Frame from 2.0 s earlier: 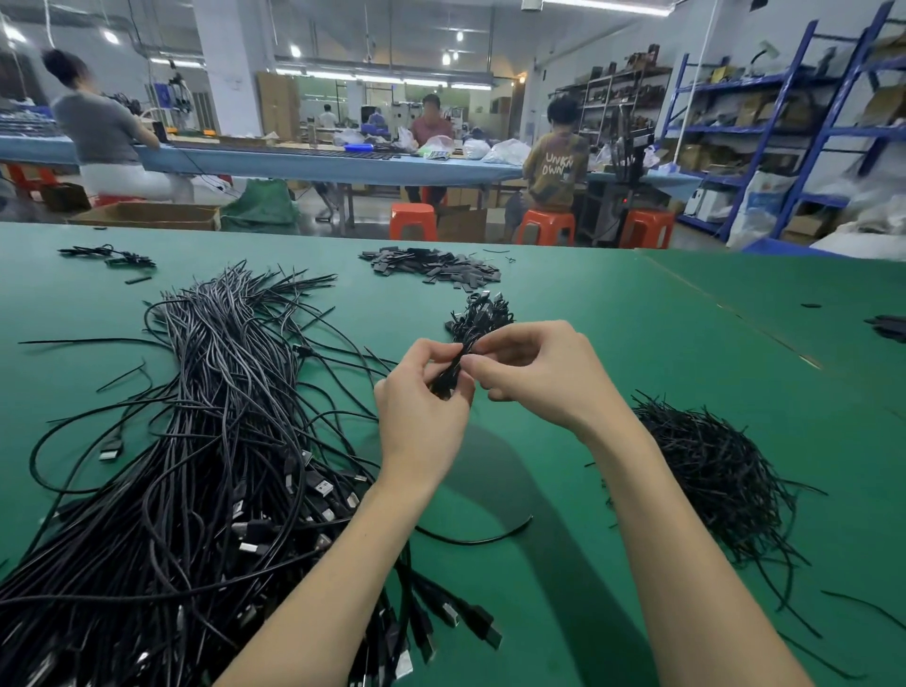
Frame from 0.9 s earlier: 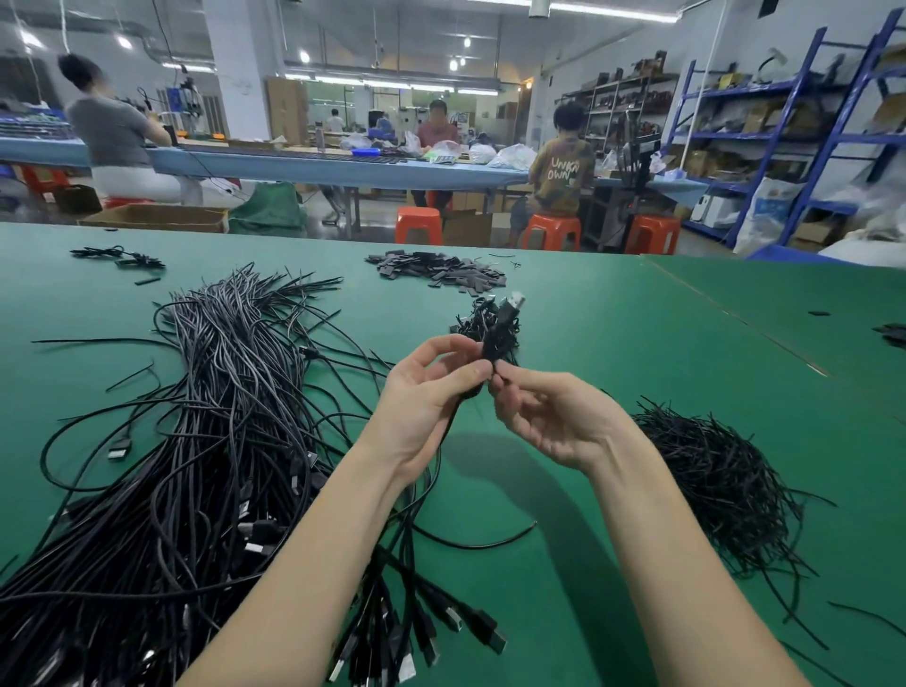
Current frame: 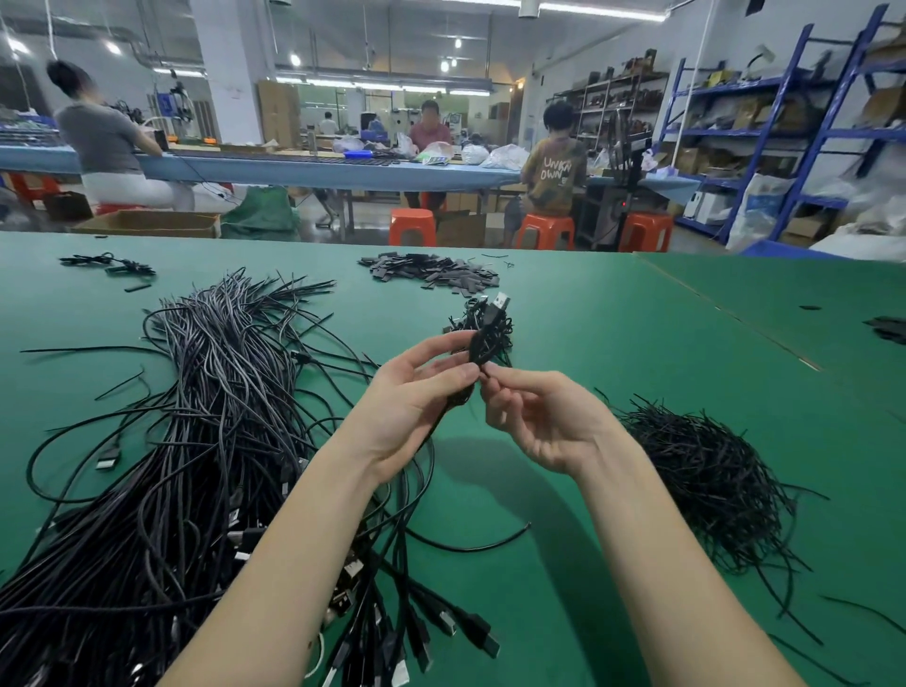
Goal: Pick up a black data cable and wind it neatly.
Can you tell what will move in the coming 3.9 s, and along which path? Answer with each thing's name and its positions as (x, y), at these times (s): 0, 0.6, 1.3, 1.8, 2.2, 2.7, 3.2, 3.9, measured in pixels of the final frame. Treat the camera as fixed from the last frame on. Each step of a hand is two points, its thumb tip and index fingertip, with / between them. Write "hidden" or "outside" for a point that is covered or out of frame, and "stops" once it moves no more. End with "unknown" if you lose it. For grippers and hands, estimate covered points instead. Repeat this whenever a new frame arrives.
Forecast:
black USB data cable: (476, 357) (453, 375) (453, 380) (445, 373) (455, 378) (458, 373) (458, 381) (463, 334)
left hand: (473, 374)/(480, 337) (459, 375)/(461, 350) (461, 374)/(460, 353) (454, 369)/(453, 354) (464, 375)/(465, 353) (469, 367)/(468, 345) (470, 379)/(465, 361) (442, 353)/(454, 347)
right hand: (482, 370)/(483, 377) (465, 375)/(465, 375) (465, 375)/(467, 375) (479, 378)/(464, 349) (474, 370)/(473, 364) (483, 384)/(479, 373) (475, 377)/(479, 377) (466, 342)/(477, 330)

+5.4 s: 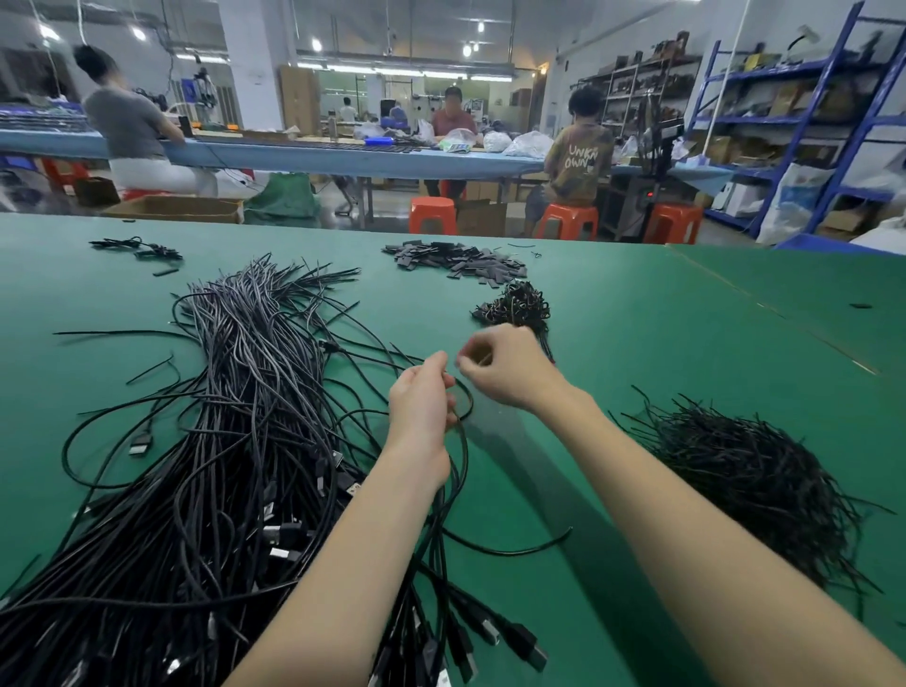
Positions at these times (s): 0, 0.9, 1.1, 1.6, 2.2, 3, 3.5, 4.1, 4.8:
black USB data cable: (466, 394) (537, 436) (595, 456) (573, 418) (523, 472) (503, 395) (500, 387) (480, 372) (496, 390)
left hand: (444, 358)/(447, 369) (430, 341)/(469, 351) (458, 347)/(462, 351) (426, 322)/(452, 331) (476, 314)/(509, 331) (502, 344)/(554, 364) (501, 327)/(563, 342) (465, 325)/(517, 328) (502, 355)/(534, 389)
right hand: (462, 360)/(459, 363) (488, 368)/(475, 366) (544, 431)/(538, 435) (633, 421)/(590, 412) (546, 460)/(546, 482) (529, 343)/(524, 347) (543, 453)/(539, 445) (522, 451)/(523, 446) (539, 362)/(519, 362)

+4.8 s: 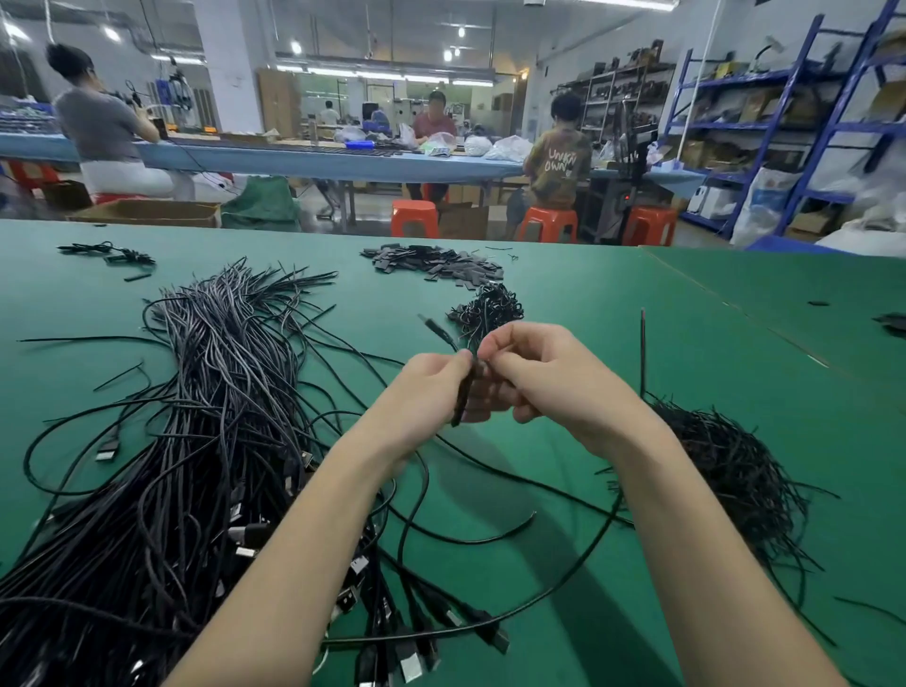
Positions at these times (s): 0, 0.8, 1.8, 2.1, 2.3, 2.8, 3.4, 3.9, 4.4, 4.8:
black USB data cable: (463, 388) (477, 385) (496, 366) (501, 369) (508, 376) (472, 364) (482, 363) (480, 371) stops
black twist tie: hidden hidden hidden hidden hidden hidden hidden hidden (609, 389) (544, 329)
left hand: (468, 355)/(498, 387) (461, 332)/(477, 364) (511, 368)/(510, 373) (496, 368)/(497, 390) (503, 364)/(502, 383) (466, 352)/(463, 366) (469, 356)/(465, 368) (469, 365)/(462, 372) stops
right hand: (503, 361)/(483, 361) (490, 363)/(490, 356) (504, 353)/(506, 362) (495, 357)/(491, 369) (503, 360)/(501, 363) (547, 418)/(553, 408) (512, 430)/(492, 429) (608, 424)/(599, 420) (590, 381)/(587, 386) (553, 309)/(546, 316)

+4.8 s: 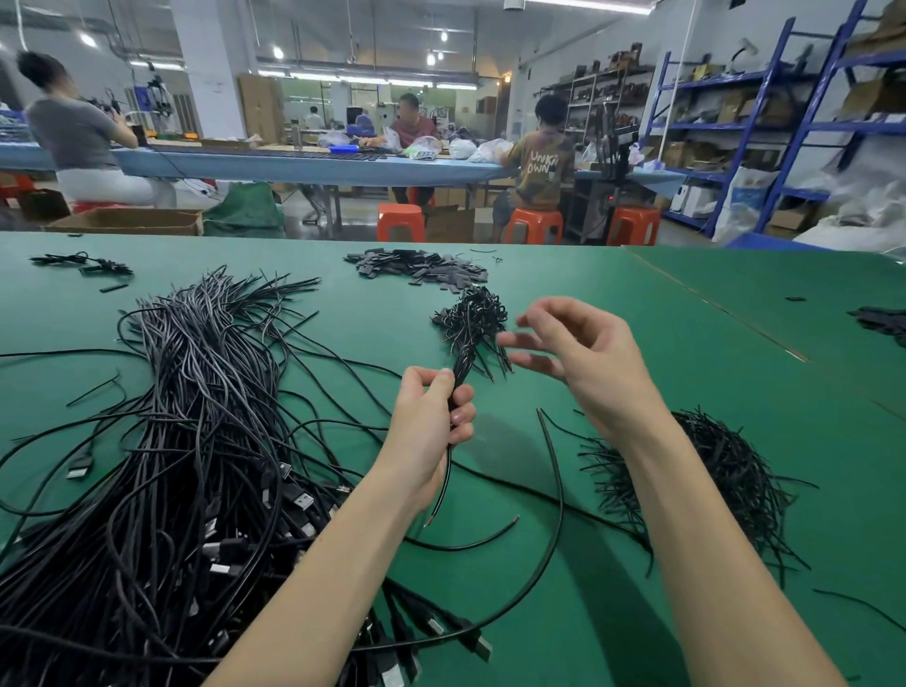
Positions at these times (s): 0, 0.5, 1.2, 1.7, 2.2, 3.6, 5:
black USB data cable: (456, 382) (457, 394) (482, 386) (534, 429) (507, 398) (460, 358) (464, 384)
black twist tie: (521, 333) (459, 372) (499, 392) (517, 399) (495, 388) (476, 364) (477, 389)
left hand: (447, 375)/(441, 383) (450, 379)/(449, 381) (484, 365)/(467, 385) (529, 419)/(507, 420) (508, 401)/(496, 401) (463, 358)/(447, 336) (473, 381)/(473, 359)
right hand: (530, 313)/(523, 320) (480, 355)/(477, 361) (492, 388)/(481, 400) (523, 397)/(525, 410) (520, 340)/(511, 328) (474, 347)/(482, 355) (472, 392)/(487, 409)

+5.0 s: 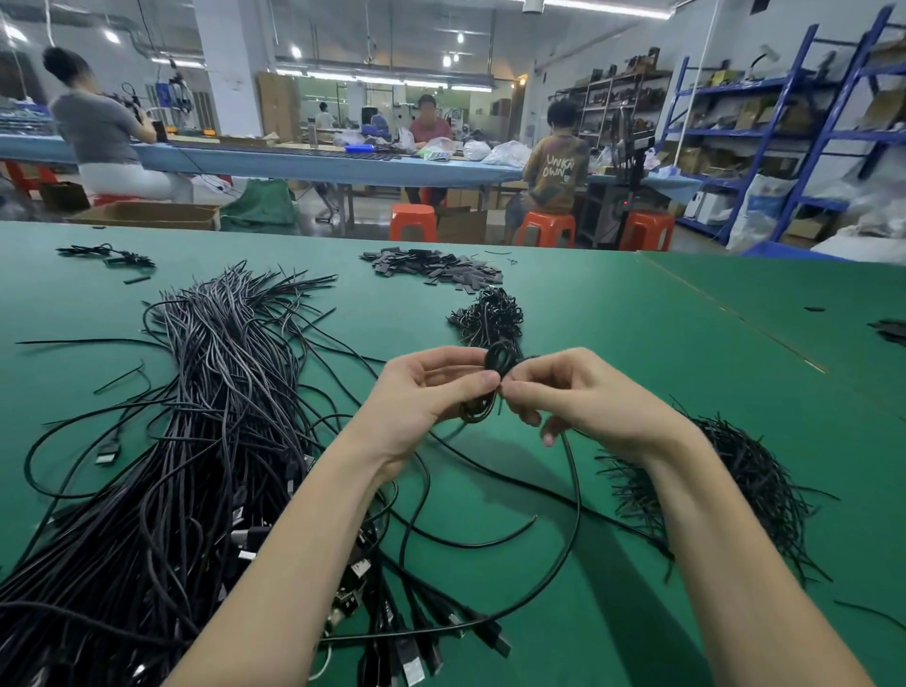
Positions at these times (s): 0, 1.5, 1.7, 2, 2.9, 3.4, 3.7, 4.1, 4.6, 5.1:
black USB data cable: (488, 382) (467, 370) (495, 372) (471, 370) (463, 370) (466, 373) (461, 369) (470, 368) (470, 369) (505, 270)
black twist tie: (501, 388) (480, 358) (509, 373) (491, 370) (480, 362) (483, 366) (476, 364) (485, 365) hidden hidden
left hand: (499, 380)/(497, 358) (476, 357)/(471, 339) (502, 368)/(497, 348) (479, 361)/(477, 345) (472, 356)/(471, 342) (476, 358)/(471, 341) (469, 360)/(467, 347) (478, 361)/(473, 343) (455, 354)/(459, 350) (432, 364)/(432, 368)
right hand: (495, 391)/(510, 408) (490, 360)/(487, 362) (508, 380)/(510, 385) (491, 391)/(496, 359) (487, 372)/(483, 355) (484, 378)/(477, 374) (482, 381)/(482, 363) (474, 380)/(486, 380) (467, 369)/(474, 352) (503, 279)/(498, 275)

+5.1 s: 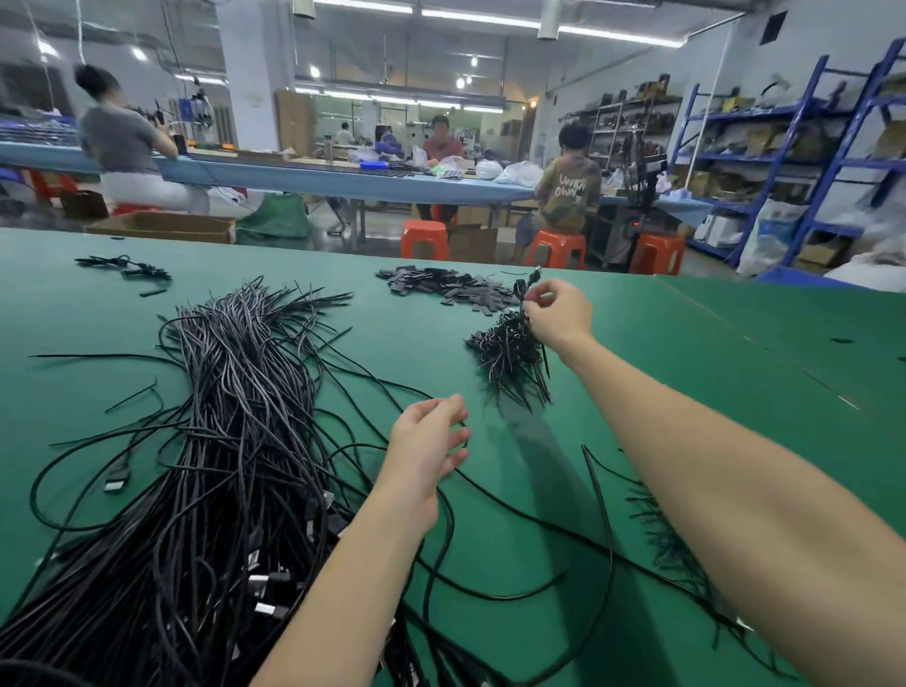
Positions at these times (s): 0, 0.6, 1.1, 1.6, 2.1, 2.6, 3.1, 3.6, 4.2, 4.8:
black USB data cable: (529, 295) (508, 342) hidden hidden hidden hidden hidden hidden hidden hidden
black USB data cable: hidden hidden hidden hidden (432, 418) (503, 436) (562, 433) (529, 461) (516, 455) (498, 427)
left hand: (457, 394)/(455, 398) (467, 399)/(465, 404) (464, 386)/(458, 405) (442, 382)/(433, 398) (404, 421)/(400, 436) (490, 414)/(481, 394) (514, 355)/(558, 387) (447, 334)/(475, 335) (542, 403)/(583, 439) (485, 355)/(548, 363)
right hand: (527, 304)/(523, 300) (504, 344)/(506, 327) (448, 457)/(434, 427) (389, 467)/(398, 456) (450, 414)/(447, 417) (501, 383)/(498, 384) (537, 394)/(527, 391) (559, 467)/(542, 516) (595, 425)/(591, 421) (545, 531)/(550, 540)

